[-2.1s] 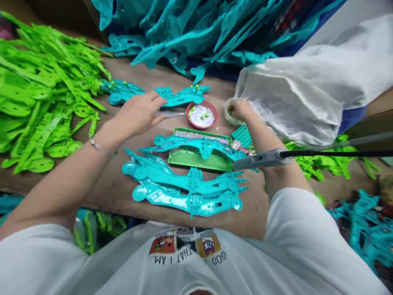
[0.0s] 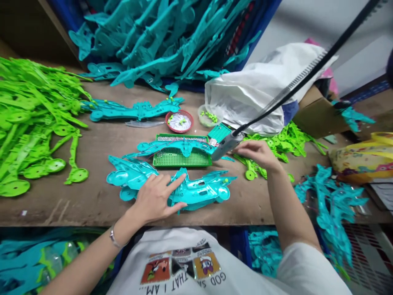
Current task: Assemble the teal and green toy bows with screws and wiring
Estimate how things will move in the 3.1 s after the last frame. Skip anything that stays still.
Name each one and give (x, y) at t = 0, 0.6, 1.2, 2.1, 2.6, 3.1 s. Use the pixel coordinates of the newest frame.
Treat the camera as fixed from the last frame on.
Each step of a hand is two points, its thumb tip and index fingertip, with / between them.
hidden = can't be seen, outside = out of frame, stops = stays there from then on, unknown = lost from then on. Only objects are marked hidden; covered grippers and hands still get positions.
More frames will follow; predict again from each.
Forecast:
teal toy bow body: (178, 183) (177, 182) (181, 194) (178, 197) (153, 197) (128, 107)
small green peg: (225, 180) (225, 180) (225, 180) (225, 188) (224, 194) (170, 99)
small green peg: hidden hidden (235, 164) (146, 157) (58, 150) (74, 93)
left hand: (185, 202)/(184, 174) (185, 198)/(184, 170) (195, 220)/(194, 187) (204, 227)/(206, 204) (154, 214)/(165, 177) (138, 112)/(134, 98)
right hand: (233, 151)/(230, 150) (212, 117)/(208, 113) (231, 166)/(236, 162) (143, 182)/(139, 186) unknown

